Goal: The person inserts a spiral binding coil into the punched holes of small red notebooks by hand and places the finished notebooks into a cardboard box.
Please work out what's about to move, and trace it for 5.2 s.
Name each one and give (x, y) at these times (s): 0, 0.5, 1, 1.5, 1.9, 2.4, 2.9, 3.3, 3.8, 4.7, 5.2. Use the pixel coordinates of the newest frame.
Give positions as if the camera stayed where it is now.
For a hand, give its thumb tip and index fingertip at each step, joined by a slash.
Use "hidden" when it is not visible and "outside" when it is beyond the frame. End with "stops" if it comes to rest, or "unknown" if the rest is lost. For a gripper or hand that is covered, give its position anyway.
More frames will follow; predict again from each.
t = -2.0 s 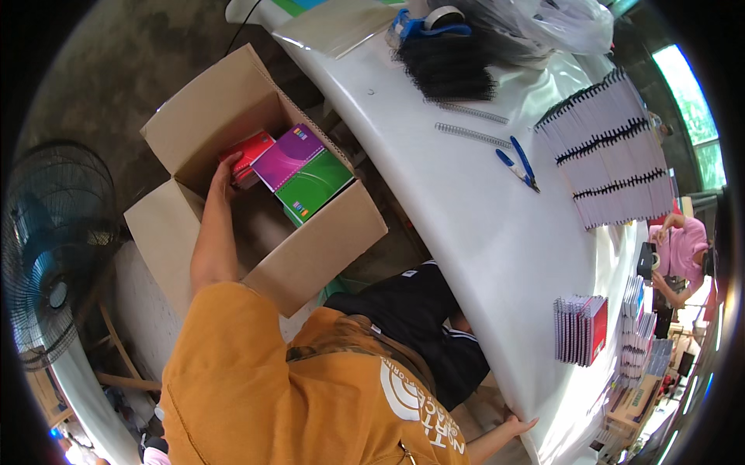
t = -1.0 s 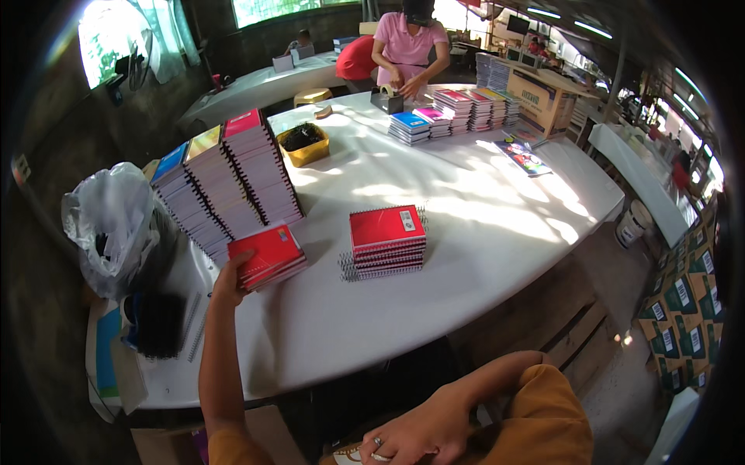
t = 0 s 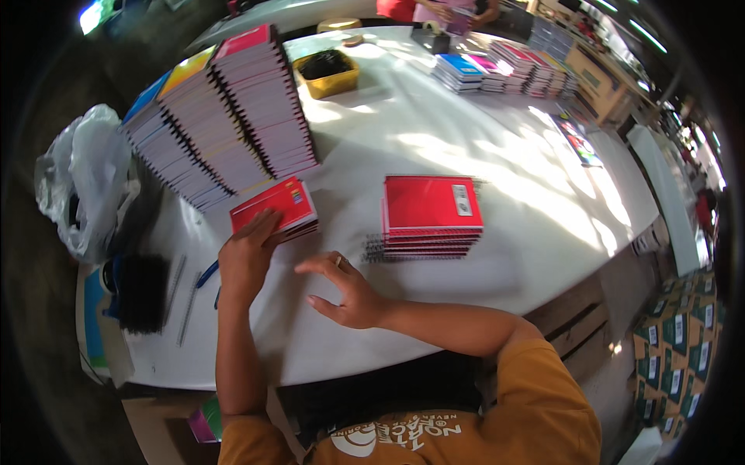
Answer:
small red notebook: (272, 207) (304, 298) (327, 306) (342, 309) (352, 303) (355, 310) (353, 321) (347, 350) (355, 352) (325, 339) (326, 335)
black spiral coil: hidden hidden hidden hidden (255, 337) (267, 320) (265, 319) (278, 335) (283, 338) (311, 327) (314, 328)
left hand: (269, 238)/(269, 214) (276, 311)/(271, 282) (306, 317)/(302, 299) (192, 268)/(187, 262) (273, 303)/(279, 315) (308, 299)/(302, 294) (311, 322)/(305, 301) (345, 370)/(289, 335) (366, 393)/(319, 344) (370, 355)/(375, 334) (367, 345)/(376, 333)
right hand: (313, 303)/(302, 269) (343, 320)/(330, 298) (352, 329)/(340, 312) (355, 320)/(340, 296) (365, 311)/(354, 290) (367, 315)/(354, 298) (368, 327)/(351, 311) (361, 352)/(340, 340) (362, 353)/(340, 337) (349, 345)/(345, 306) (347, 341)/(346, 305)

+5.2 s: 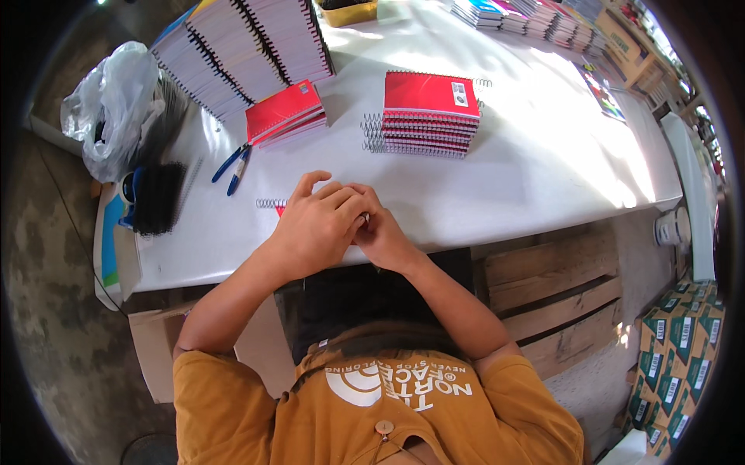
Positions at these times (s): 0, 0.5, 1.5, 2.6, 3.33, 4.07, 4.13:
small red notebook: (320, 215) (435, 88) stops
small red notebook: (283, 109) (283, 109) (256, 103) (369, 203) (370, 196) (367, 202) (369, 203)
black spiral coil: (310, 206) (440, 107) (426, 110) hidden hidden hidden hidden
black spiral coil: hidden hidden hidden (201, 184) (282, 214) (287, 201) (290, 199)
left hand: (357, 223)/(366, 208) (414, 107)/(407, 95) (252, 131)/(249, 116) (201, 182)/(191, 177) (306, 192)/(306, 208) (316, 199)/(316, 171) (313, 210)/(321, 173)
right hand: (342, 228)/(344, 189) (473, 111)/(468, 97) (326, 218)/(340, 158) (377, 212)/(366, 188) (380, 202)/(370, 181) (377, 207)/(368, 189) (378, 210)/(368, 191)

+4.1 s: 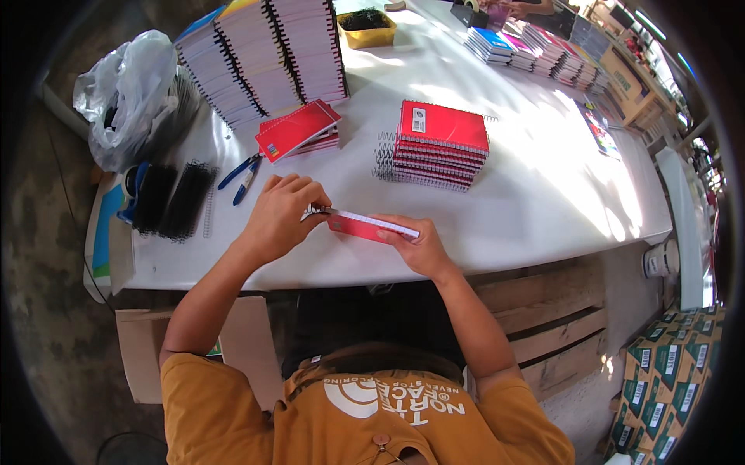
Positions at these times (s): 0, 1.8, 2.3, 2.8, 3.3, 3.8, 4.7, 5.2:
small red notebook: (372, 227) (355, 230) (355, 231) (359, 231) (368, 236) (355, 260) (335, 264) (338, 249)
black spiral coil: (297, 215) (276, 220) (276, 219) (286, 209) (309, 208) (303, 234) (308, 244) (320, 243)
left hand: (319, 229)/(329, 193) (298, 213)/(287, 215) (295, 212)/(292, 215) (301, 217)/(307, 209) (317, 229)/(325, 215) (325, 262)/(288, 219) (349, 307)/(320, 253) (358, 255)/(365, 236)
right hand: (381, 235)/(373, 215) (367, 239)/(357, 222) (367, 241)/(358, 222) (367, 241)/(357, 220) (368, 245)/(357, 219) (360, 272)/(341, 244) (338, 273)/(328, 248) (346, 257)/(339, 244)

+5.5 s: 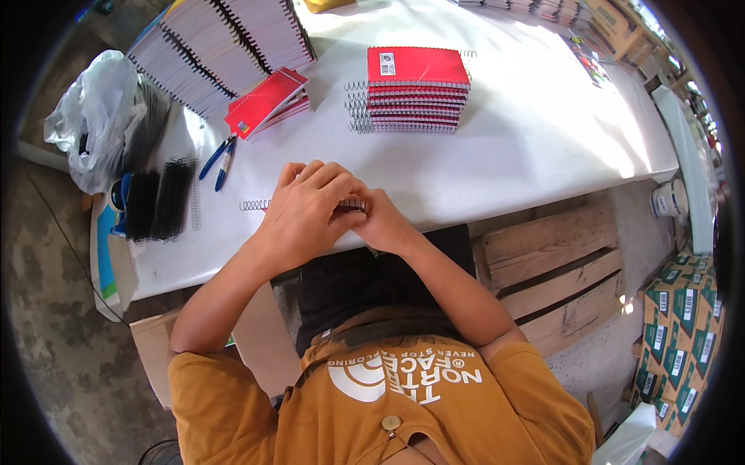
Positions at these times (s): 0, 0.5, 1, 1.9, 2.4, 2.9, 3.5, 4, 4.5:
small red notebook: (324, 208) (324, 207) (328, 211) (410, 63) stops
small red notebook: (265, 101) (265, 101) (265, 101) (265, 101) (339, 194) (329, 179) (315, 175) stops
black spiral coil: (303, 205) (303, 204) (308, 208) (419, 45) (418, 46) hidden hidden hidden hidden
black spiral coil: hidden hidden hidden hidden hidden hidden (295, 204) (257, 192) (265, 189)
left hand: (355, 215)/(356, 200) (354, 212)/(356, 204) (356, 211)/(358, 178) (360, 55)/(350, 60) (310, 209)/(325, 178) (195, 178)/(190, 180) (292, 198)/(291, 180) (252, 188)/(262, 192) (266, 186)/(276, 194)
right hand: (334, 219)/(326, 202) (332, 217)/(327, 207) (339, 215)/(335, 193) (460, 68)/(461, 68) (360, 160)/(342, 163) (340, 184)/(327, 162) (335, 182)/(318, 160) (336, 187)/(314, 162) (336, 188)/(315, 165)

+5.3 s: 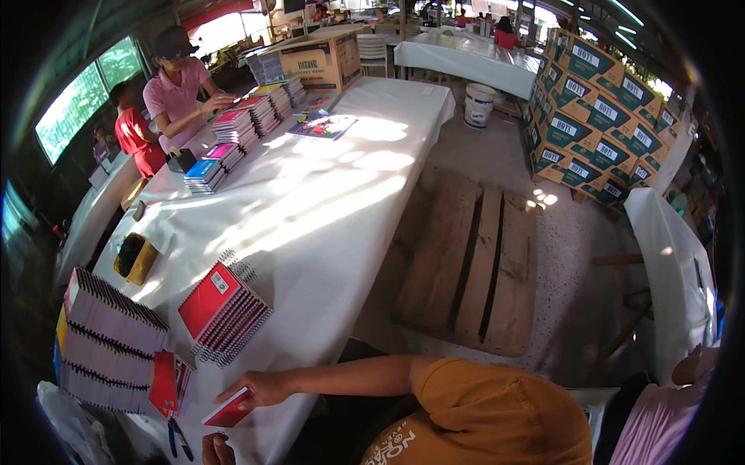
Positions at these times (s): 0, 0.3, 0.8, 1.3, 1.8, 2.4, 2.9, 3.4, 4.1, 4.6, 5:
small red notebook: (229, 408) (230, 409) (230, 408) (233, 416) (236, 408) (239, 408) (249, 418) (258, 434) (266, 428) (251, 428) (244, 425)
black spiral coil: (218, 439) (218, 441) (213, 442) (217, 450) (216, 453) (200, 445) (218, 445) (217, 451) (230, 444) (243, 436) (237, 430)
left hand: (217, 439)/(225, 438) (214, 440)/(223, 440) (205, 442)/(218, 442) (208, 441)/(219, 442) (207, 432)/(224, 438) (206, 426)/(205, 426) (273, 439)/(213, 437) (297, 450)/(231, 441) (315, 436)/(250, 419) (265, 417)/(253, 403) (261, 413)/(252, 405)
right hand: (244, 407)/(221, 404) (244, 409)/(221, 407) (243, 410)/(221, 405) (245, 413)/(227, 411) (247, 401)/(230, 398) (250, 402)/(233, 399) (260, 415)/(240, 412) (270, 426)/(245, 428) (271, 427)/(244, 422) (267, 420)/(252, 419) (260, 421)/(249, 418)

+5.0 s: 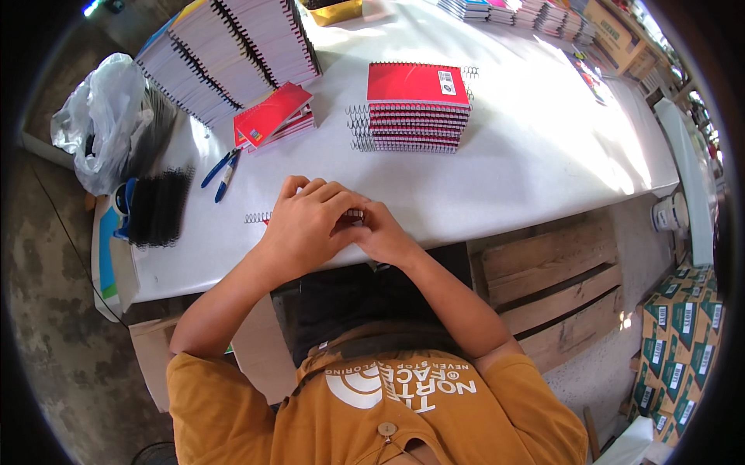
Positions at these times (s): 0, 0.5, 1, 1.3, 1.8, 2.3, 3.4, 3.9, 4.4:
small red notebook: (320, 219) (350, 215) (418, 81) stops
small red notebook: (272, 113) (272, 113) (272, 113) (262, 111) (314, 179) (313, 193) stops
black spiral coil: (305, 216) (336, 191) (410, 102) stops
black spiral coil: hidden hidden hidden hidden hidden hidden (243, 219) (236, 205) (243, 231)
left hand: (356, 225)/(357, 210) (355, 183)/(345, 161) (375, 84)/(364, 82) (272, 120)/(264, 101) (180, 197)/(160, 189) (177, 177)/(173, 180) (253, 189)/(266, 213) (262, 190)/(258, 184) (261, 180)/(266, 203)
right hand: (335, 228)/(327, 215) (364, 200)/(367, 175) (461, 90)/(472, 71) (465, 111)/(484, 89) (325, 189)/(308, 173) (320, 202)/(308, 186) (335, 201)/(320, 184) stops

